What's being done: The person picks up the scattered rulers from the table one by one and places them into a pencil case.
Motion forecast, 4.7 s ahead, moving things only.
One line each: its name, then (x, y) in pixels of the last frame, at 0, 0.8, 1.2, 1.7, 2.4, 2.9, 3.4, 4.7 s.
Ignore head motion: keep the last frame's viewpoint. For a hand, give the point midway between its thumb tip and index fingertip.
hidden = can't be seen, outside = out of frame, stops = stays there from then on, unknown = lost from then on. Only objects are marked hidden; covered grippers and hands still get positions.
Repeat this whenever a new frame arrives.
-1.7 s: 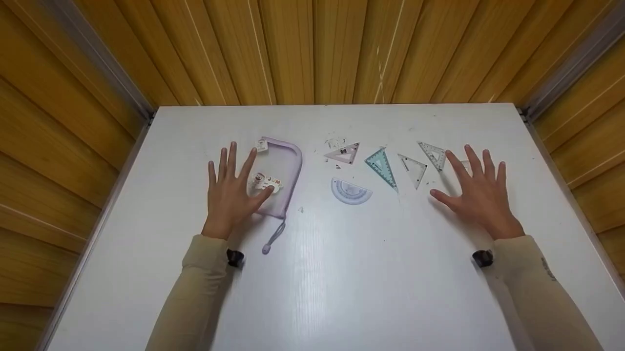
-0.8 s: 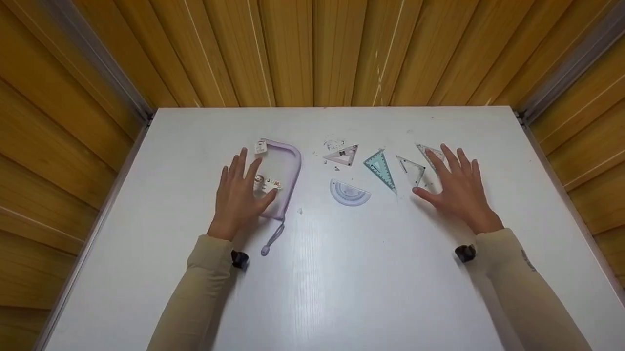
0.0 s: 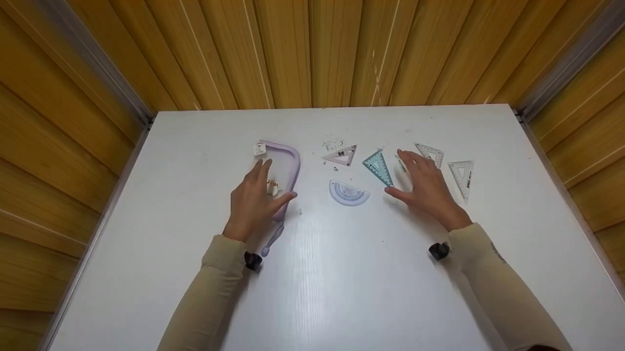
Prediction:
pale blue protractor: (349, 195) (349, 195) (349, 195) (349, 195) (346, 193) (346, 192) (353, 190) (367, 184)
left hand: (288, 180) (292, 185) (291, 187) (290, 193) (287, 189) (282, 184) (279, 183) (275, 179)
right hand: (396, 173) (374, 180) (366, 182) (360, 190) (361, 193) (362, 194) (368, 192) (385, 186)

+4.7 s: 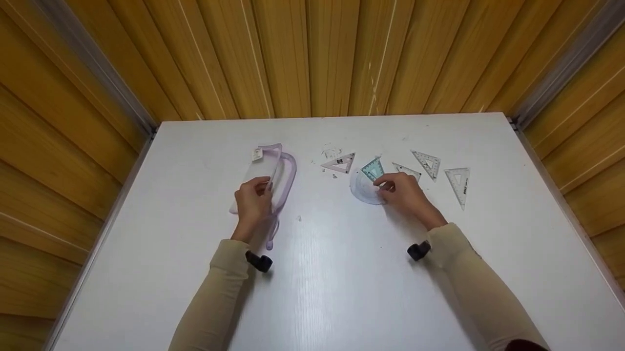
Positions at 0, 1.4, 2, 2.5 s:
pale blue protractor: (365, 190) (368, 173) (355, 166) (344, 159)
right hand: (382, 193) (384, 178) (372, 171) (359, 166)

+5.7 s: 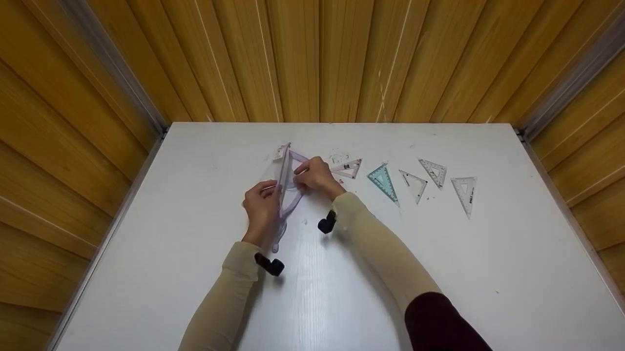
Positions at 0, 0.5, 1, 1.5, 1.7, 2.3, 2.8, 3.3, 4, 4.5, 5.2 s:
right hand: (300, 180) (300, 181) (302, 179) (312, 176) (319, 173) (336, 167) (346, 165) (348, 162) (354, 169) stops

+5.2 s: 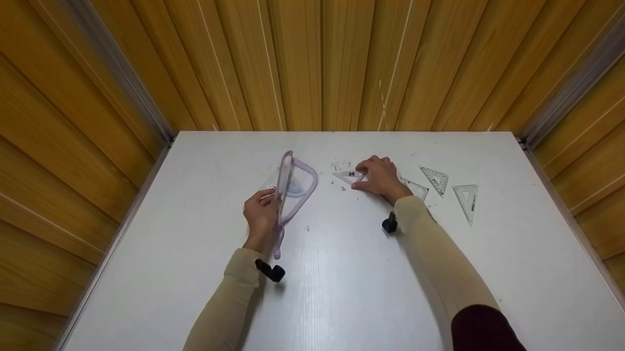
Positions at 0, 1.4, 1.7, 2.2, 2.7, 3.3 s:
right hand: (359, 180) (369, 174) (371, 173) (370, 171) (366, 168) (356, 168)

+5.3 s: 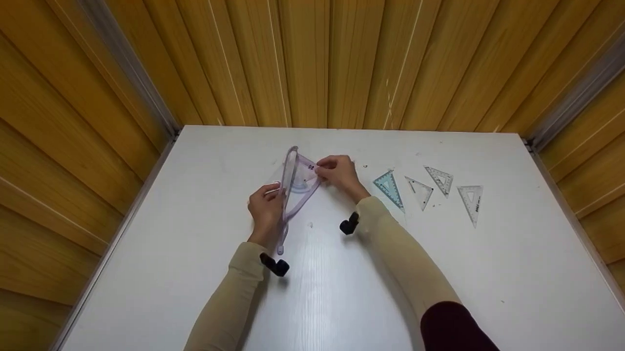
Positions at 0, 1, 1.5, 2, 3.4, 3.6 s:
right hand: (321, 171) (311, 176) (309, 179) (309, 179) (322, 167) (326, 164)

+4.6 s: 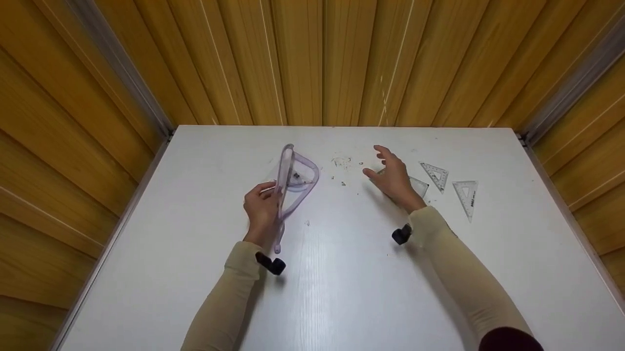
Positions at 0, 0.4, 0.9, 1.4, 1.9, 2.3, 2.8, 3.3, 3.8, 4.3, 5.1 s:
teal triangle ruler: hidden (384, 182) (384, 182) (384, 182) (384, 181) (385, 180) (386, 179) (388, 179) (390, 180) (390, 179) (390, 167)
right hand: (374, 161) (386, 165) (395, 172) (394, 175) (393, 183) (394, 183) (395, 183) (397, 181) (399, 181) (400, 179) (400, 167)

